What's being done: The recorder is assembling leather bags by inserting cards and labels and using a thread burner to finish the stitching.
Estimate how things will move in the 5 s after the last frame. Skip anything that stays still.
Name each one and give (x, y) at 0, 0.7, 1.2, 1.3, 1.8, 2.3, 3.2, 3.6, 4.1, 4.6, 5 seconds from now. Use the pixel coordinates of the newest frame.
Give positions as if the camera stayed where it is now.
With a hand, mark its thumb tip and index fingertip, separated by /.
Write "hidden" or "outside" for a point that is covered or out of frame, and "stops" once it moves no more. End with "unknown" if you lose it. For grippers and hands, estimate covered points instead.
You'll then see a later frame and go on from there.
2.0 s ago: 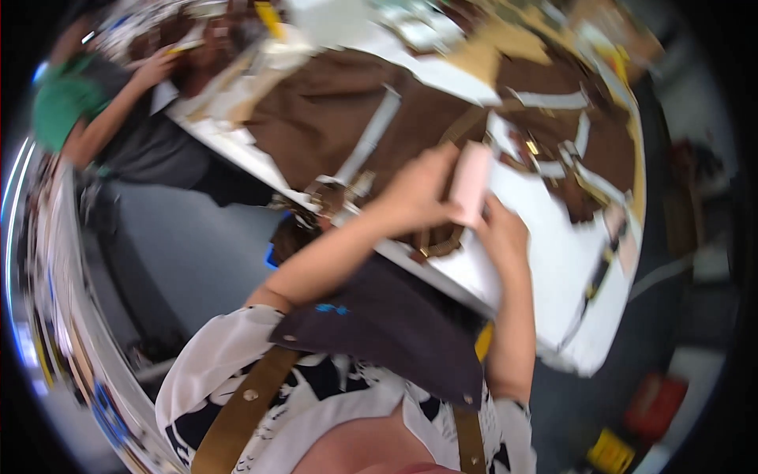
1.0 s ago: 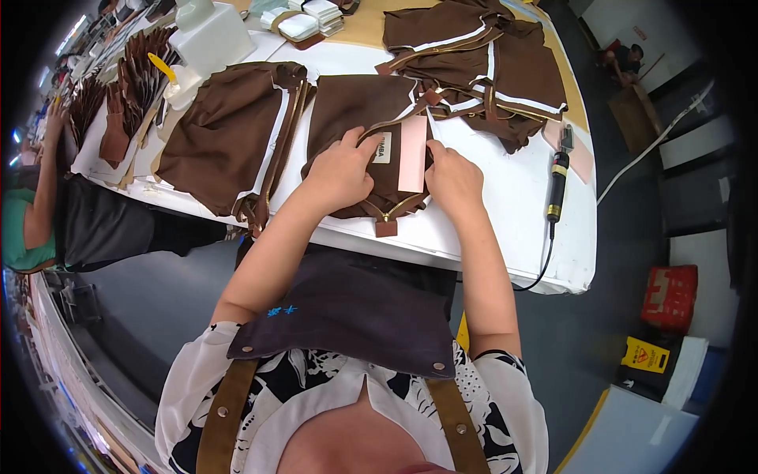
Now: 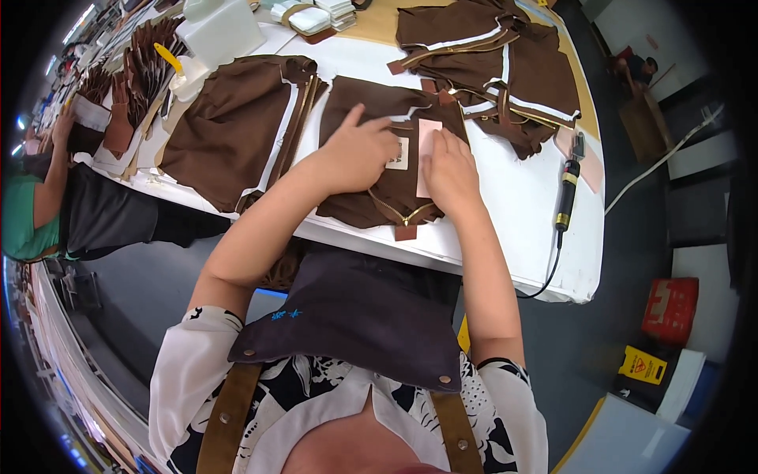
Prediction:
pink rectangular card: (429, 158) (432, 156) (431, 163) (434, 164) (438, 165) (442, 163) (440, 176) (442, 163) (445, 153) stops
brown zippered bag lining with label: (381, 152) (390, 161) (390, 161) (392, 162) stops
corded thread burner with black handle: (570, 184) (570, 184) (570, 184) (570, 184) (570, 184) (570, 184) (570, 184) (570, 184) (573, 176) (484, 220) (453, 242)
left hand: (387, 171)/(394, 152) (391, 189)/(399, 122) (394, 193)/(383, 124) (397, 194)/(382, 125) (400, 197)/(385, 126) (395, 201)/(391, 128) (386, 196)/(382, 190) (403, 204)/(385, 185) (398, 203)/(391, 172) (406, 207)/(393, 171) (410, 202)/(394, 170)
right hand: (426, 160)/(436, 137) (421, 185)/(431, 135) (427, 162)/(430, 133) (433, 167)/(437, 137) (439, 146)/(449, 142) (442, 145)/(456, 133) (427, 133)/(429, 110) (419, 216)/(433, 154) (560, 200)/(580, 192) (482, 263)/(483, 249) (457, 285)/(474, 263)

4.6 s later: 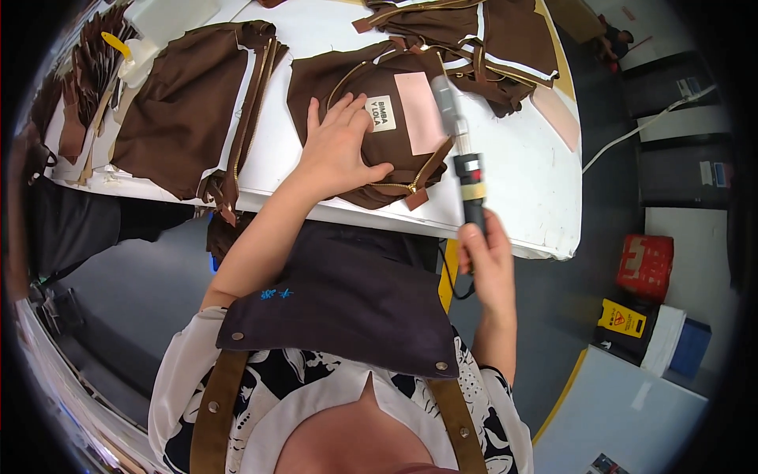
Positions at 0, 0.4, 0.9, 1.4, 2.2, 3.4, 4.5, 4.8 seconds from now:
corded thread burner with black handle: (470, 179) (437, 203) (428, 147) (429, 133) (428, 122) (434, 205) (443, 204) (473, 216)
left hand: (381, 168)/(365, 131) (385, 163)/(366, 131) (389, 167)/(368, 134) (389, 170)/(367, 139) (388, 172)/(384, 146) (396, 170)/(386, 139) (391, 175)/(380, 139) (394, 173)/(380, 136)
right hand: (467, 224)/(466, 209) (442, 248)/(457, 224) (435, 190)/(455, 197) (440, 176)/(461, 185) (439, 163)/(457, 171) (440, 250)/(460, 245) (451, 253)/(476, 256) (494, 267)/(519, 268)

